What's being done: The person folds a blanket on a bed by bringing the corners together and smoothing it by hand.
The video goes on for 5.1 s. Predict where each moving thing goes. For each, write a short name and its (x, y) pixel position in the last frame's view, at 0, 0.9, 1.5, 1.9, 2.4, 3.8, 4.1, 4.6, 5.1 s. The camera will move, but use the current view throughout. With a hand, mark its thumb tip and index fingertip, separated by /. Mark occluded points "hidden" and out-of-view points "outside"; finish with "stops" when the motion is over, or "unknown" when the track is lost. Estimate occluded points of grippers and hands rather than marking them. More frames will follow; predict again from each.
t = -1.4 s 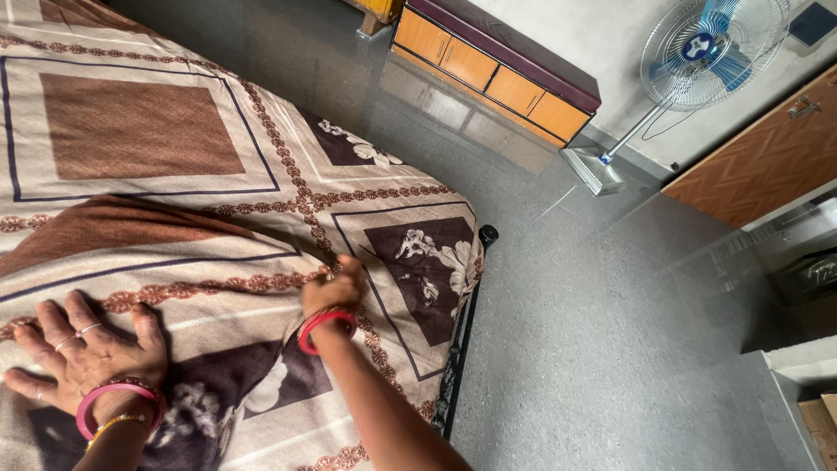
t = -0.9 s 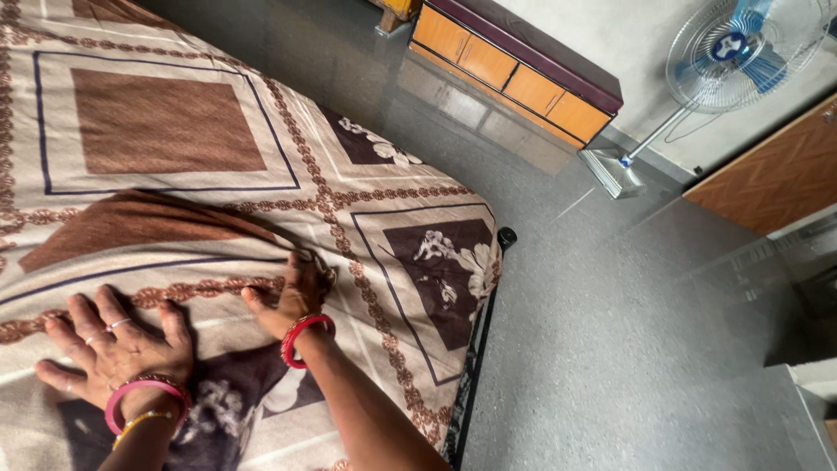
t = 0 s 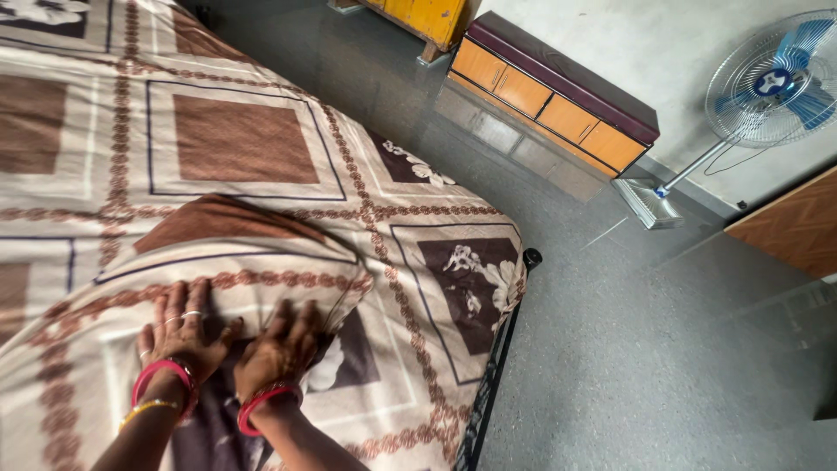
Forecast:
brown and beige patterned blanket: (203, 347) (149, 417) (157, 432) (130, 433) (178, 378) (240, 308) (249, 299) stops
left hand: (239, 323)/(200, 281) outside outside outside (179, 382)/(131, 339) (261, 266)/(229, 231) (264, 267)/(231, 233) stops
right hand: (250, 336)/(290, 300) outside outside outside (191, 351)/(185, 311) (316, 228)/(315, 228) (314, 214)/(323, 220) (313, 213)/(326, 224) (307, 215)/(308, 227)

